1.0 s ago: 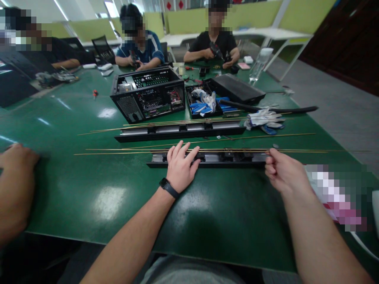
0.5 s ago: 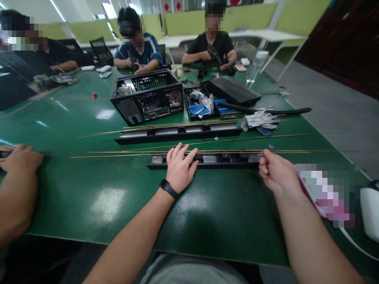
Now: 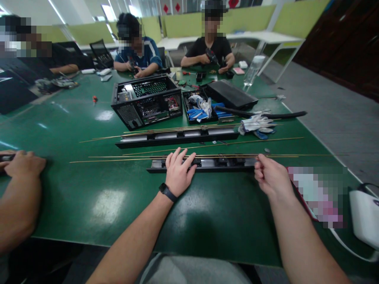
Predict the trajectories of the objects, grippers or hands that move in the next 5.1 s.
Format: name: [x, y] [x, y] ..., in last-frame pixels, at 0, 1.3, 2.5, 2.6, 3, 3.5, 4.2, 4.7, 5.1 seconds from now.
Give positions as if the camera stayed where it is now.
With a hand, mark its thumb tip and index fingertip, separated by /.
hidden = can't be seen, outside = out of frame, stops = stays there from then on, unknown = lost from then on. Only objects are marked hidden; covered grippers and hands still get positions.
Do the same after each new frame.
long thin brass rod: [189, 158] [180, 158] [172, 158] [171, 158] [169, 158] [167, 158] [166, 159] [165, 159] [170, 158]

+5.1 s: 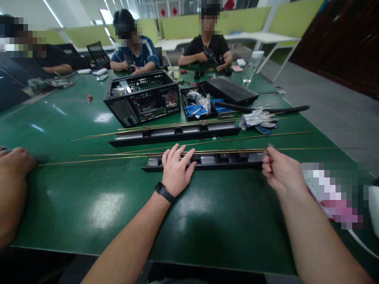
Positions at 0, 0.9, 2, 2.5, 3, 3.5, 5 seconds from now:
long thin brass rod: [167, 155] [185, 155] [198, 154] [205, 154] [211, 153] [218, 153] [235, 153]
right hand: [259, 143]/[267, 153] [266, 143]/[271, 152] [274, 146]/[281, 152] [276, 150]/[280, 152] [277, 150]/[282, 153] [275, 148]/[280, 152] [269, 148]/[272, 152]

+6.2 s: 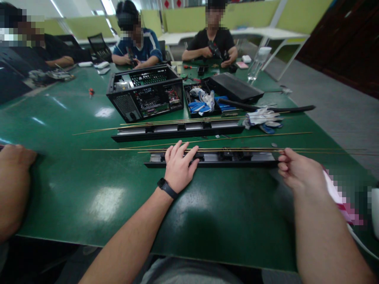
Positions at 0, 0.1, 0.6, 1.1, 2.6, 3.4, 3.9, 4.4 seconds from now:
long thin brass rod: [257, 151] [257, 151] [265, 151] hidden [272, 151] [268, 151] [263, 152] [255, 151]

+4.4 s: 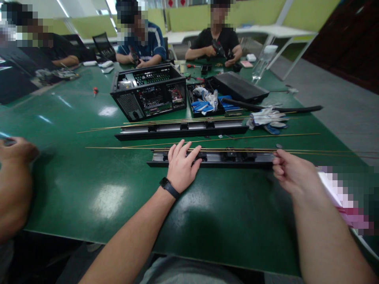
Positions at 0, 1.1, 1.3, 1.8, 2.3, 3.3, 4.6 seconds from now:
long thin brass rod: [259, 152] [244, 152] [236, 152] [229, 151] [221, 151] [203, 151] [188, 151]
right hand: [273, 152]/[275, 153] [263, 145]/[269, 152] [259, 145]/[266, 153] [260, 144]/[267, 152] [261, 144]/[268, 152] [258, 144]/[264, 152] [260, 144]/[267, 152]

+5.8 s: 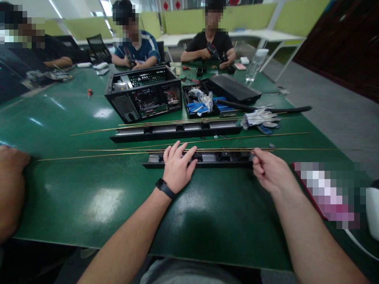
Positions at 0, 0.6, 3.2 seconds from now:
right hand: [249, 144]/[256, 151] [250, 142]/[258, 151] [260, 145]/[272, 153]

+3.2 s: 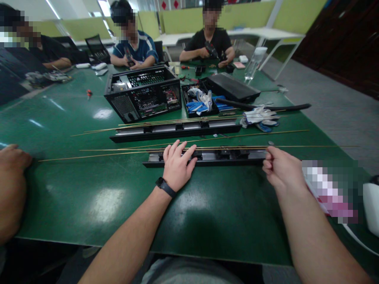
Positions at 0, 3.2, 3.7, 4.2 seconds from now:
long thin brass rod: [169, 151] hidden [225, 149] [231, 149]

